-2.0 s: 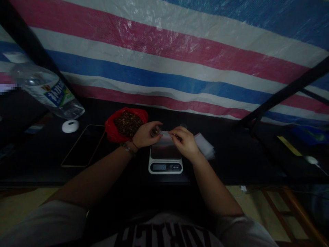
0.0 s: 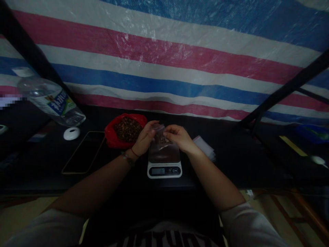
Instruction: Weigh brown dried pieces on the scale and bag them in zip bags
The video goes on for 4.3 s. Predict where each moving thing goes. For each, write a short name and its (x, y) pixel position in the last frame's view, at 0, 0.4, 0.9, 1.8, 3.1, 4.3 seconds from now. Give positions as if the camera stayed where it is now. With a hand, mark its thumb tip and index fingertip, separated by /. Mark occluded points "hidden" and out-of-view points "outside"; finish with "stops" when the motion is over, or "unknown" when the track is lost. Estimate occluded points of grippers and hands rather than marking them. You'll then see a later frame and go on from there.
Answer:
left hand: (155, 132)/(160, 123) (159, 133)/(161, 135) (158, 131)/(159, 132) (160, 133)/(159, 135) (163, 138)/(163, 140) (162, 135)/(161, 133)
right hand: (164, 134)/(164, 134) (169, 133)/(169, 131) (170, 132)/(170, 133) (169, 133)/(170, 134) (166, 138)/(166, 139) (162, 140)/(162, 137)

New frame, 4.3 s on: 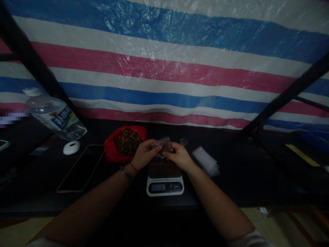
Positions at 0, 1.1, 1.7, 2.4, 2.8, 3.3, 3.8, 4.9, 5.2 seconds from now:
small clear zip bag: (163, 147) (200, 139) stops
red plastic bag of brown dried pieces: (125, 143) (131, 144) (137, 138) (140, 134) (142, 137) stops
small clear plastic cup: (184, 142) (184, 142) (183, 140) (185, 142) (184, 143) (183, 142) (184, 140) (150, 135) (148, 137)
left hand: (162, 147)/(161, 145) (135, 131)/(133, 135) (152, 138)/(148, 127) (148, 137)/(146, 139) (148, 133)/(146, 131) (149, 136)/(144, 132) (147, 133)/(143, 132) (143, 131)/(145, 130) (134, 129)/(130, 131)
right hand: (162, 153)/(162, 149) (208, 133)/(204, 131) (181, 143)/(181, 134) (183, 145)/(181, 138) (182, 145)/(180, 137) (181, 145)/(180, 135) (181, 143)/(181, 133) (150, 136)/(149, 134) (150, 140)/(148, 139)

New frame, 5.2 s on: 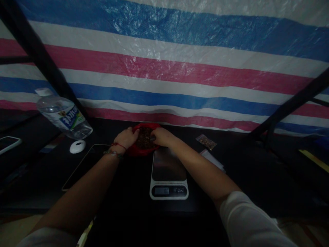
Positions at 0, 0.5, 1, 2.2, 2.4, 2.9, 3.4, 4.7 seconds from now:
red plastic bag of brown dried pieces: (144, 139) (145, 140) (143, 140) (142, 142) (142, 142) (142, 142) hidden (152, 142)
small clear plastic cup: (153, 138) (147, 135) (151, 131) (145, 133) (145, 134) (147, 131) (151, 132) (177, 151)
left hand: (139, 129)/(134, 131) (140, 127)/(143, 129) (139, 127)/(140, 127) (139, 124)/(145, 126) (138, 124)/(146, 126) (133, 122)/(143, 124) unknown
right hand: (155, 141)/(152, 140) (147, 141)/(145, 140) (149, 138)/(149, 132) (145, 138)/(143, 134) (145, 140)/(141, 136) (144, 139)/(140, 131) (149, 138)/(146, 130) (185, 150)/(182, 137)

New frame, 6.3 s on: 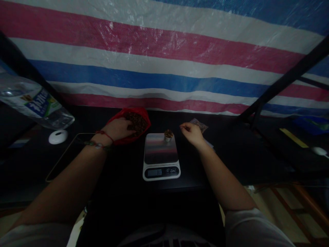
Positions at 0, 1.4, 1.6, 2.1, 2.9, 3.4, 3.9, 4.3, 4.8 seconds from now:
right hand: (182, 128)/(179, 128) (181, 129)/(178, 128) (181, 129)/(178, 129) (180, 129)/(178, 129) (180, 129)/(177, 130) (181, 129)/(178, 129) (184, 127)/(182, 127) (196, 143)/(197, 136) (199, 140)/(197, 141)

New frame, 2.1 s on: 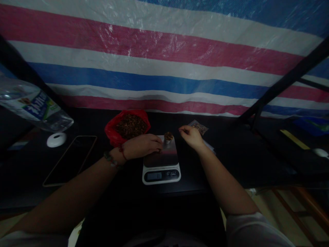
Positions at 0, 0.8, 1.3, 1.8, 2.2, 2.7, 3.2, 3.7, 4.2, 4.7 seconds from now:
small clear zip bag: hidden hidden hidden hidden (198, 143) (196, 146) (158, 128) (148, 116) (148, 133) (147, 135)
left hand: (159, 149)/(163, 152) (140, 126)/(140, 124) (137, 130)/(138, 129) (135, 127)/(136, 128) (135, 125)/(138, 126) (141, 124)/(142, 124) (149, 138)/(153, 132) (151, 131)/(152, 132) (153, 137)/(153, 140) (151, 139)/(152, 144)
right hand: (180, 131)/(178, 131) (180, 131)/(177, 132) (181, 131)/(178, 131) (184, 129)/(182, 129) (196, 146)/(197, 139) (200, 142)/(197, 144) (165, 124)/(160, 125) (155, 137)/(149, 128) (155, 140)/(148, 131) (156, 141)/(148, 134)

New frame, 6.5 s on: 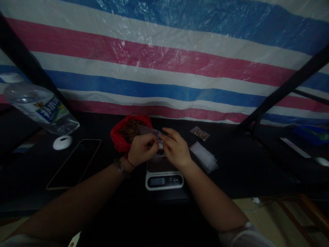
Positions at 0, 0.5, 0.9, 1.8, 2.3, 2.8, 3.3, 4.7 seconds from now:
small clear plastic cup: (171, 143) (171, 143) (171, 143) (173, 139) (171, 139) (169, 140) (168, 141) (184, 132)
small clear zip bag: (152, 136) (157, 143) (152, 135) (159, 142) (158, 142) (158, 142) (158, 143) (142, 133)
left hand: (157, 143)/(156, 148) (160, 151)/(164, 133) (157, 141)/(156, 127) (164, 150)/(162, 136) (165, 149)/(162, 135) (165, 148)/(161, 135) (166, 150)/(162, 136) (143, 125)/(143, 121)
right hand: (165, 142)/(157, 138) (157, 148)/(156, 139) (176, 133)/(174, 122) (170, 145)/(168, 134) (168, 147)/(171, 136) (169, 145)/(167, 137) (169, 142)/(169, 139) (181, 136)/(182, 127)

